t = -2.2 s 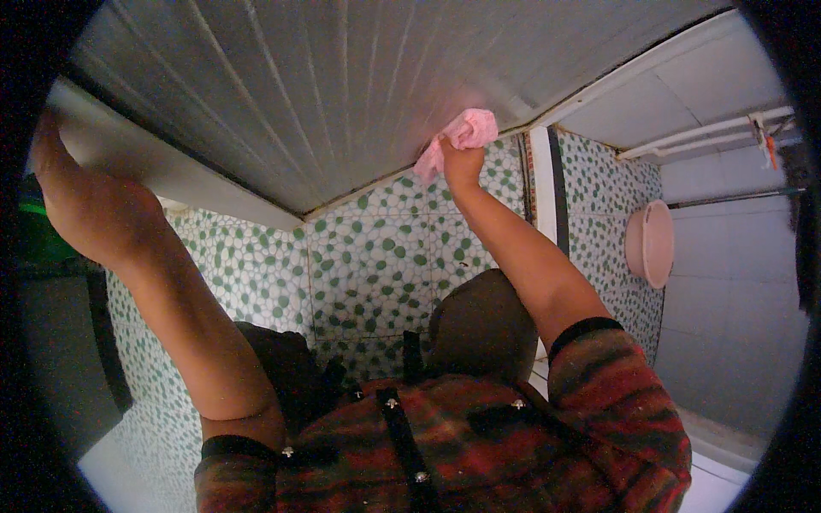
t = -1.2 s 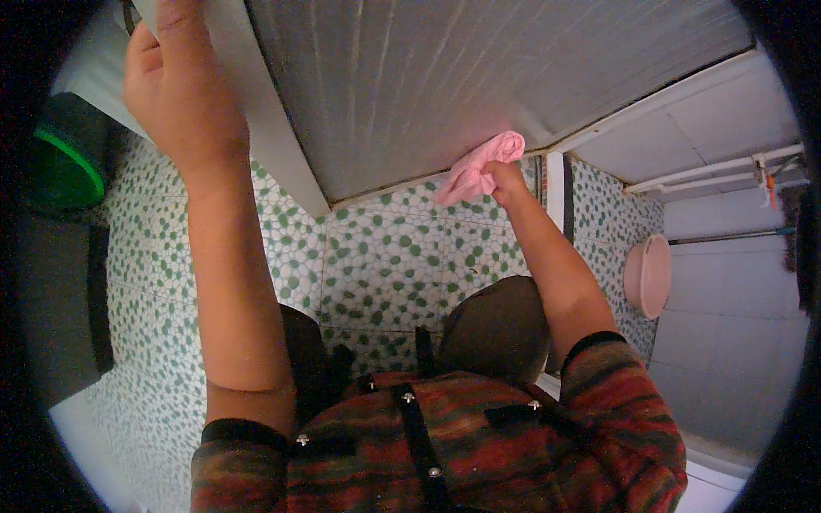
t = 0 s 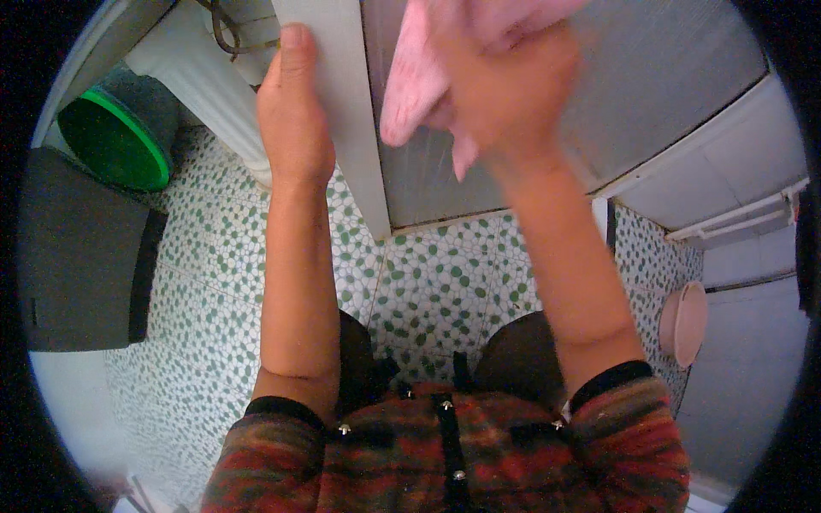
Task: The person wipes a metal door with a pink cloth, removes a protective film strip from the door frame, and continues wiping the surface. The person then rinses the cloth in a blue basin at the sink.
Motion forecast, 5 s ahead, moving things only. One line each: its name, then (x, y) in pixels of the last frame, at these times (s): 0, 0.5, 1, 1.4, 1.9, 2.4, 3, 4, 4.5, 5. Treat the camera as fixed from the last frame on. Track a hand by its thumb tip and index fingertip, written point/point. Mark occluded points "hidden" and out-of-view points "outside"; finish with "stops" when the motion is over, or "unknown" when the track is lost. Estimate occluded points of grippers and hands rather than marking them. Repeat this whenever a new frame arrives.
light pink cloth: (436, 51) (411, 203) outside (479, 137) (653, 30) (633, 140) (671, 51) (665, 48) (656, 72) (672, 45)
metal door with frosted pane: (571, 109) (531, 78) (564, 12) outside outside outside outside (506, 2) outside outside
left hand: (286, 32)/(321, 32) (300, 38)/(330, 45) (298, 58)/(321, 65) (283, 64)/(310, 57) (272, 61)/(297, 54) (269, 57)/(296, 51) (273, 59)/(300, 52) (275, 53)/(310, 58) (291, 51)/(317, 59) (290, 55)/(318, 69)
right hand: (422, 36)/outside (416, 205)/(417, 183) (411, 4)/outside (493, 140)/(501, 121) (652, 35)/(671, 32) (666, 111)/(645, 96) (675, 33)/(677, 33) (670, 19)/(680, 18) (661, 53)/(669, 49) (677, 21)/(684, 22)

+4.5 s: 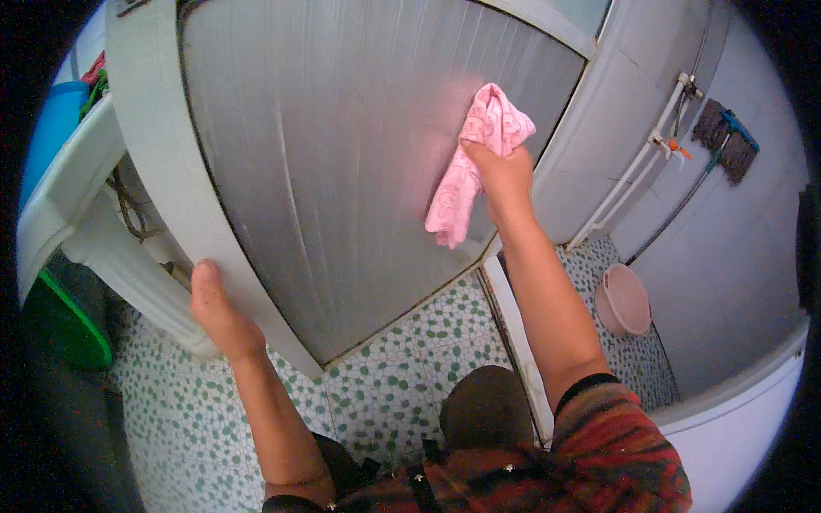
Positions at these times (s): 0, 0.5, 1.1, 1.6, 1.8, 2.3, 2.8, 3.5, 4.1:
light pink cloth: (473, 156) (479, 126) (498, 165) (509, 111) (506, 110) (496, 131) (492, 212) (522, 140) (457, 241)
metal door with frosted pane: (359, 147) (361, 148) (383, 127) (369, 128) (358, 130) (349, 142) (371, 141) (349, 164) (345, 195)
left hand: (200, 264)/(220, 265) (202, 270)/(223, 275) (191, 259)/(204, 242) (188, 264)/(199, 247) (187, 268)/(197, 251) (178, 269)/(189, 254) (183, 272)/(193, 252) (175, 271)/(186, 252) (173, 261)/(173, 251)
right hand: (472, 138)/(480, 127) (477, 102)/(486, 94) (505, 148)/(511, 141) (510, 87)/(518, 82) (506, 82)/(516, 76) (498, 105)/(505, 100) (498, 198)/(492, 191) (524, 132)/(533, 118) (441, 241)/(457, 235)

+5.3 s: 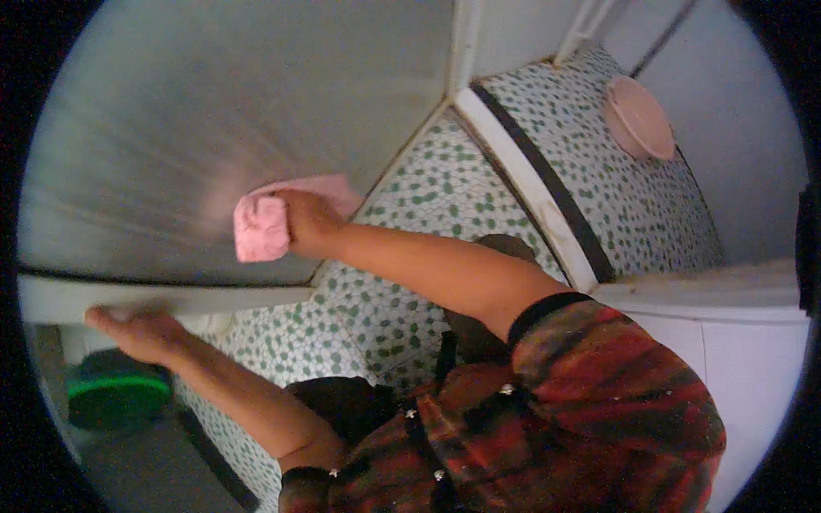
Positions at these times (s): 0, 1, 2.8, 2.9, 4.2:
light pink cloth: (272, 218) (302, 129) (368, 107) (365, 106) (477, 373)
metal door with frosted pane: (231, 128) (277, 84) (216, 164) (217, 165) (214, 70)
left hand: (92, 310)/(105, 296) (106, 302)/(100, 303) (105, 347)/(110, 317) (105, 348)/(110, 318) (166, 403)/(172, 398)
right hand: (259, 236)/(252, 209) (300, 142)/(310, 122) (355, 105)/(365, 91) (349, 105)/(361, 90) (473, 386)/(471, 377)

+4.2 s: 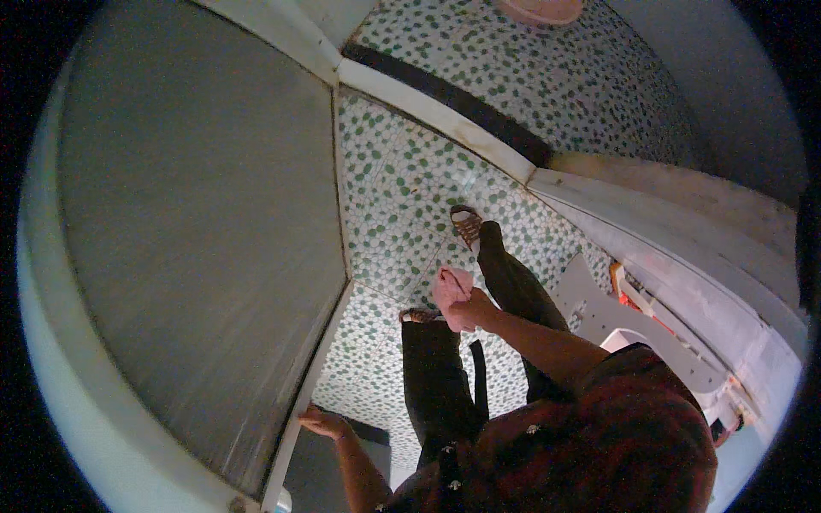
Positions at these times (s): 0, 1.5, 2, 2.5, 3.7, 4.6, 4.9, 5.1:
light pink cloth: (452, 292) (668, 365) (686, 382) (687, 371) (560, 442) (223, 492) (223, 492) (222, 477)
left hand: (304, 411)/(304, 405) (488, 428)/(473, 402) (692, 449)/(720, 398) (592, 454)/(593, 414) (332, 491)/(330, 478) outside outside (231, 499)/(227, 492)
right hand: (450, 304)/(450, 294) (665, 392)/(668, 375) (686, 401)/(690, 384) (687, 394)/(692, 369) (574, 444)/(580, 385) (204, 491)/(201, 480) (199, 476)/(197, 467) (226, 472)/(220, 465)

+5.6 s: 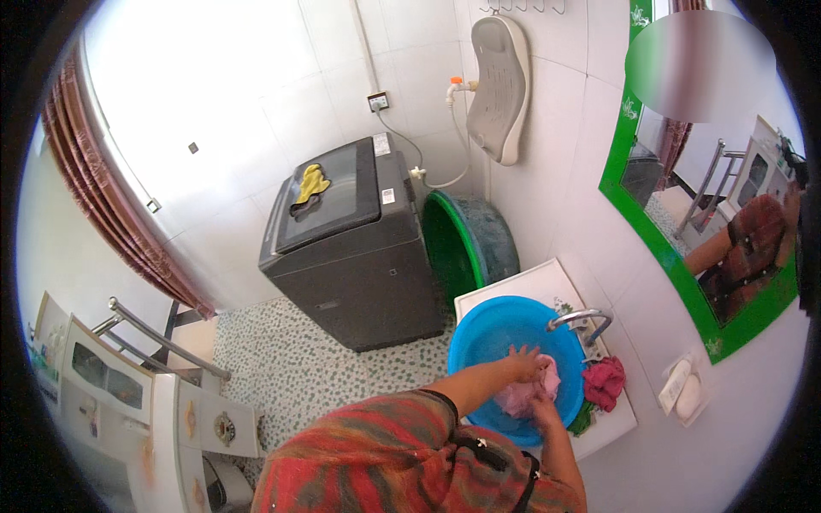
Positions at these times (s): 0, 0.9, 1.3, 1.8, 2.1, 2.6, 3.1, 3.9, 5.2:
light pink cloth: (530, 387) (549, 392) (548, 403) (523, 396) (517, 390) (540, 388) (528, 382) (541, 404) (533, 403)
left hand: (539, 381)/(550, 358) (565, 401)/(558, 399) (554, 384)/(548, 381) (541, 375)/(541, 366) (530, 366)/(528, 364) (561, 403)/(549, 397) (535, 353)/(529, 348) (563, 393)/(559, 391) (538, 379)/(539, 368)
right hand: (525, 398)/(532, 381) (556, 379)/(552, 382) (545, 372)/(531, 369) (544, 389)/(535, 387) (545, 392)/(535, 393) (553, 378)/(537, 367) (549, 379)/(538, 373) (556, 376)/(541, 368) (557, 386)/(539, 386)

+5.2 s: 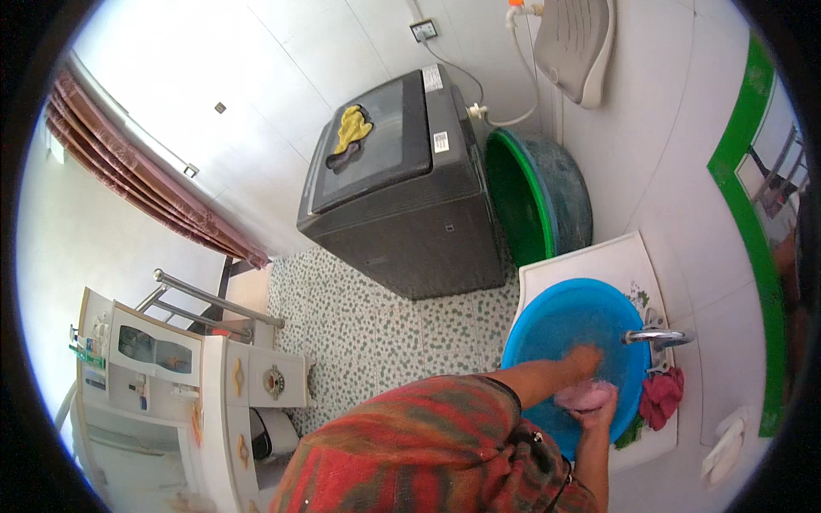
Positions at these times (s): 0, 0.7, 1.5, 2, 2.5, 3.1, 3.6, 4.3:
light pink cloth: (585, 396) (585, 411) (576, 391) (597, 404) (577, 376) (581, 385) (600, 395) (579, 386)
left hand: (596, 369)/(599, 355) (617, 389)/(608, 387) (588, 378)/(582, 372) (606, 436)/(602, 424) (595, 342)/(581, 329) (595, 374)/(591, 365) (618, 407)/(612, 396) (586, 366)/(591, 350)
right hand: (613, 386)/(596, 381) (618, 383)/(610, 369) (610, 384)/(592, 373) (590, 396)/(600, 374) (606, 385)/(598, 377) (611, 383)/(595, 377) (617, 393)/(604, 383) (606, 384)/(591, 384)

